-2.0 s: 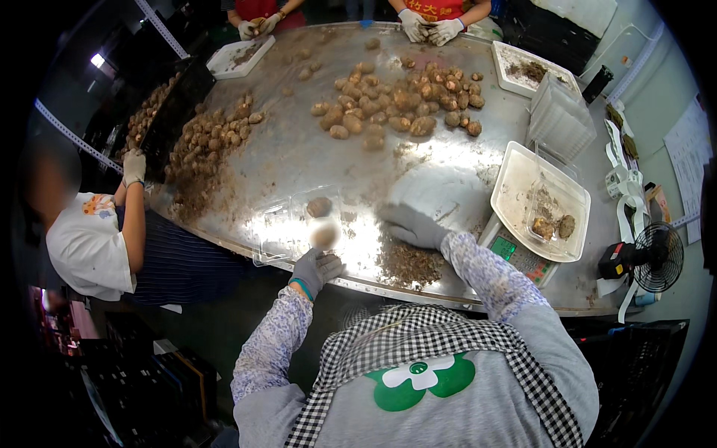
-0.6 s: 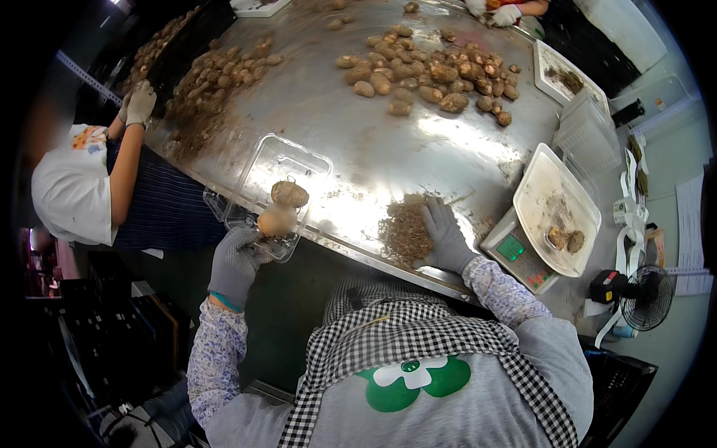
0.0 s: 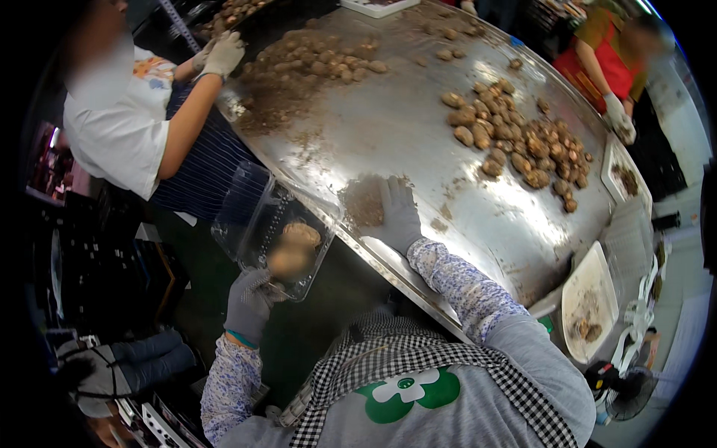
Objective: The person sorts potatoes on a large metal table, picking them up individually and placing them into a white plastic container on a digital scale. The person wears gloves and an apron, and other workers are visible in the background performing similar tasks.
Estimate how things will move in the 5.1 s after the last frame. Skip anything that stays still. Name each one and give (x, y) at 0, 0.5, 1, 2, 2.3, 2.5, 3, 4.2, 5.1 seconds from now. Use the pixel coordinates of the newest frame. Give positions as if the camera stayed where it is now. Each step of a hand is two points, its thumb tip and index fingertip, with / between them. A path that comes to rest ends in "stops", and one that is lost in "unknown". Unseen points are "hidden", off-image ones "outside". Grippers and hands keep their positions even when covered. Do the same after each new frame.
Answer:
clear plastic clamshell box: (274, 233) (247, 264) (259, 279) hidden hidden hidden hidden (450, 250) (451, 272)
oval brown taro: (300, 235) (262, 262) (275, 273) hidden hidden hidden hidden (487, 260) (495, 274)
brown taro with pale cut patch: (289, 261) (257, 287) (271, 303) hidden hidden hidden hidden (466, 256) (483, 286)
heap of dirt and peel scraps: (363, 200) (291, 149) (279, 119) (285, 132) stops
left hand: (260, 273)/(262, 274) (243, 312)/(247, 315) (267, 328)/(272, 327) (443, 283)/(443, 278) (358, 225)/(364, 222) (327, 153)/(330, 145) (347, 152)/(349, 145) (395, 222)/(392, 206) (461, 238)/(467, 219)
right hand: (364, 231)/(385, 179) (293, 172)/(314, 129) (294, 149)/(283, 107) (376, 111)/(367, 120) (332, 121)/(334, 132) (326, 139)/(323, 141) (344, 151)/(345, 142) (484, 190)/(475, 191) (489, 292)/(498, 282)

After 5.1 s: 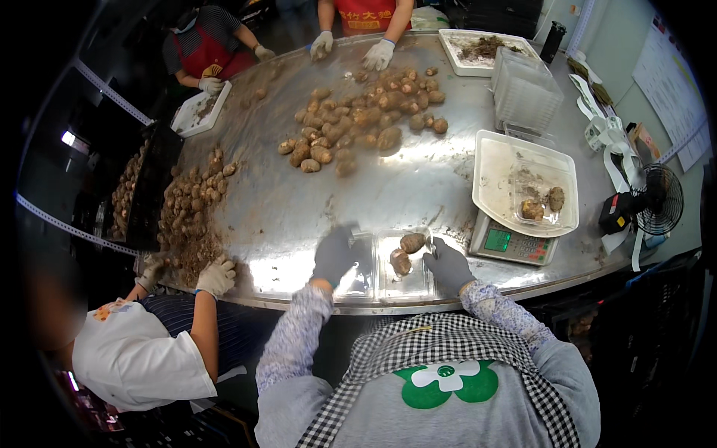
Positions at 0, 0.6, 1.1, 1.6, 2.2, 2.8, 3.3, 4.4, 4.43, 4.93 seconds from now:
clear plastic clamshell box: (387, 267) (402, 274) stops
brown taro with pale cut patch: (400, 262) (413, 268) (413, 268) (413, 268) (413, 268) hidden hidden hidden hidden hidden
plump tan taro: hidden hidden hidden (451, 207) (452, 248) (434, 242) (422, 243) (417, 226) (418, 228) (444, 235)
small brown taro: hidden hidden hidden (450, 231) (449, 273) (431, 270) (418, 265) (418, 268) (418, 272) (422, 260)
left hand: (360, 241)/(354, 223) (358, 157)/(344, 151) (359, 167)/(347, 157) (449, 213)/(456, 195) (452, 258)/(459, 238) (431, 249)/(437, 234) (407, 240)/(417, 223) (426, 235)/(410, 217) (427, 236)/(410, 219) (436, 254)/(421, 227)
right hand: (426, 257)/(432, 241) (467, 271)/(466, 261) (470, 267)/(464, 258) (486, 237)/(479, 224) (463, 230)/(463, 229) (442, 252)/(453, 262) (446, 230)/(439, 226) (440, 226)/(435, 218) (441, 228)/(436, 219) (448, 249)/(432, 230)

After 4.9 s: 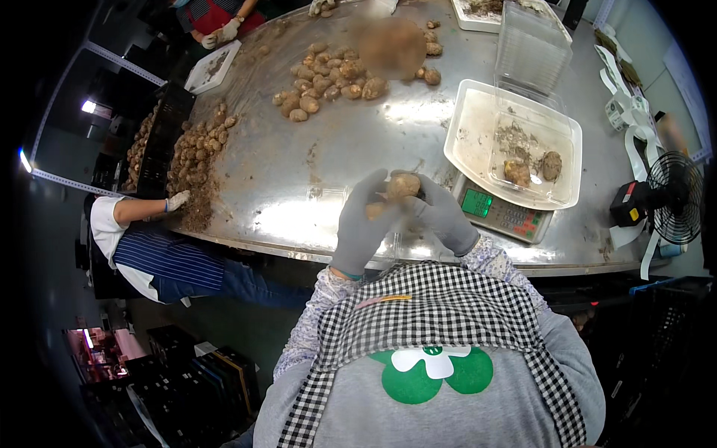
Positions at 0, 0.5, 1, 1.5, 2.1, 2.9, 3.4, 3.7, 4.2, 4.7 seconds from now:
plump tan taro: (403, 186) (398, 193) (392, 194) (389, 192) (379, 192) (364, 185) (383, 185) (396, 188) (342, 178) (388, 180)
small brown taro: (376, 209) (374, 210) (372, 210) (376, 209) (372, 205) (372, 214) (390, 219) (397, 221) (382, 217) (388, 224)
left hand: (391, 206)/(380, 175) (393, 205)/(402, 185) (399, 213)/(389, 175) (397, 206)/(384, 179) (392, 202)/(383, 186) (347, 181)/(377, 182) (393, 210)/(395, 183) (400, 219)/(397, 187) (364, 190)/(353, 168) (382, 196)/(382, 164)
right hand: (401, 201)/(394, 180) (404, 212)/(405, 173) (423, 185)/(425, 188) (415, 179)/(419, 184) (407, 167)/(413, 173) (398, 177)/(405, 175) (388, 200)/(391, 169) (396, 202)/(401, 171) (382, 220)/(383, 199) (389, 194)/(392, 162)

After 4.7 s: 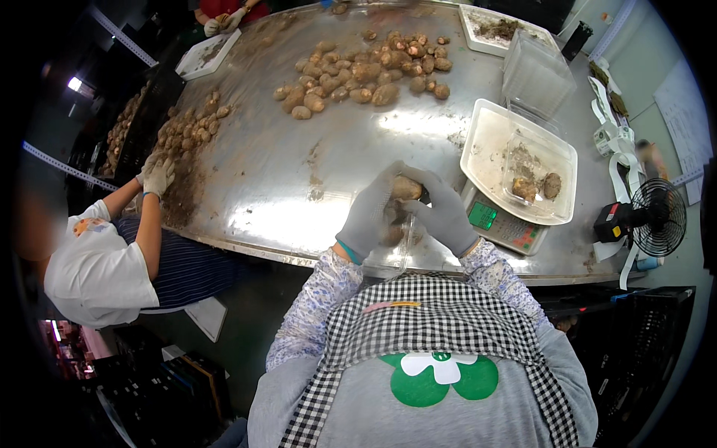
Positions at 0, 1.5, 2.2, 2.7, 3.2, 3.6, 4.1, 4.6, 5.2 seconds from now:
plump tan taro: (406, 188) (434, 182) (442, 191) (542, 169) stops
pile of brown taros: (363, 73) (363, 73) (363, 73) (363, 73) (366, 70) (375, 79) (375, 76) (385, 80) (401, 106)
left hand: (401, 203)/(402, 172) (437, 183)/(433, 166) (416, 170)/(415, 155) (425, 176)/(419, 169) (308, 98)/(293, 93) (313, 91)/(299, 90) (372, 102)/(355, 79) (365, 79)/(360, 65) (348, 48)/(332, 45)
right hand: (407, 203)/(410, 171) (441, 189)/(431, 172) (448, 196)/(440, 184) (540, 182)/(548, 173) (445, 220)/(442, 208) (445, 213)/(441, 201) (407, 88)/(407, 51) (412, 89)/(411, 66) (422, 37)/(423, 33)

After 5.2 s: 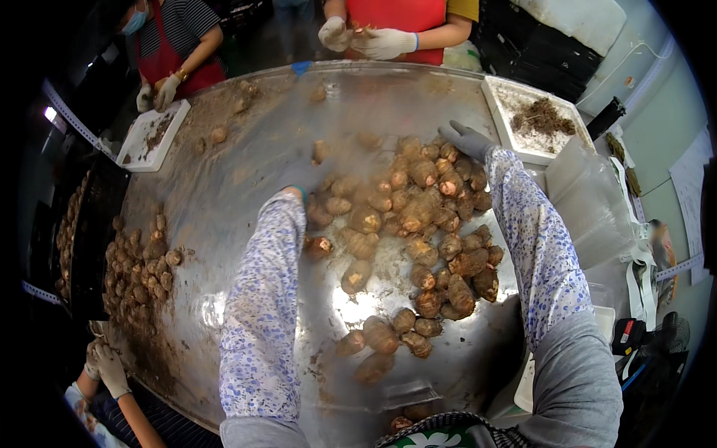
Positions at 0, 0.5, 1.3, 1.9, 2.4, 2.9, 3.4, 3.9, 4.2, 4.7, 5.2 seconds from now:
clear plastic clamshell box: (406, 412) (406, 412) (406, 412) (406, 412) (406, 412) (406, 412) (364, 418) (364, 425) stops
oval brown taro: (417, 411) (417, 411) (417, 411) (417, 411) (417, 411) (417, 411) (364, 408) (372, 419) stops
brown taro with pale cut patch: (400, 426) (400, 426) (400, 426) (400, 426) (400, 426) (400, 426) (358, 427) outside stops
small brown taro: (421, 423) (421, 423) (421, 423) (421, 423) (421, 423) (421, 423) (379, 418) stops
pile of brown taros: (409, 235) (419, 250) (426, 279) (425, 292) (433, 285) (425, 287) stops
elongated tan taro: hidden hidden hidden hidden hidden hidden (370, 380) (466, 441) (481, 443) outside outside
left hand: (337, 158)/(312, 145) (402, 196)/(385, 174) (336, 219)/(312, 184) (377, 227)/(362, 201) (396, 319)/(384, 281) (360, 392)/(368, 381) (351, 394)/(357, 382) (460, 434)/(458, 404) (476, 446)/(474, 413) outside/(471, 427) (387, 442)/(368, 429)
right hand: (443, 137)/(440, 125) (409, 181)/(400, 165) (483, 175)/(492, 149) (419, 213)/(430, 182) (447, 266)/(450, 222) (409, 367)/(404, 349) (373, 365)/(363, 349) (482, 417)/(457, 411) (490, 427)/(473, 420) outside/(489, 420) (502, 430)/(497, 427)

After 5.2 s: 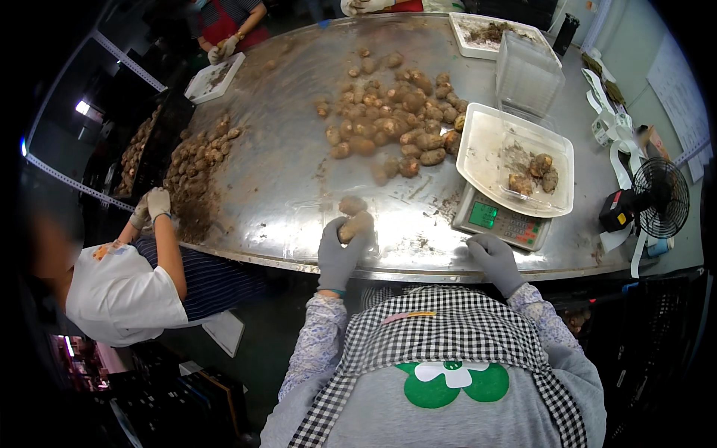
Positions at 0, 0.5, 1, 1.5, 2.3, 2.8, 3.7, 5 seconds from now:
elongated tan taro: (354, 227) hidden hidden hidden hidden hidden (351, 241) (351, 241)
round brown taro: hidden hidden hidden hidden (402, 167) (421, 178) (418, 227) (406, 228)
left hand: (361, 235)/(347, 221) (362, 218)/(356, 211) (373, 216)/(372, 208) (371, 216)/(369, 210) (406, 177)/(403, 162) (417, 182)/(421, 164) (415, 244)/(409, 214) (413, 244)/(402, 211)
right hand: (472, 247)/(470, 250) (582, 242)/(585, 241) (607, 213)/(627, 227) (610, 211)/(621, 237) (591, 224)/(597, 231) (544, 239)/(541, 238) (427, 238)/(422, 209) (420, 220)/(420, 216)

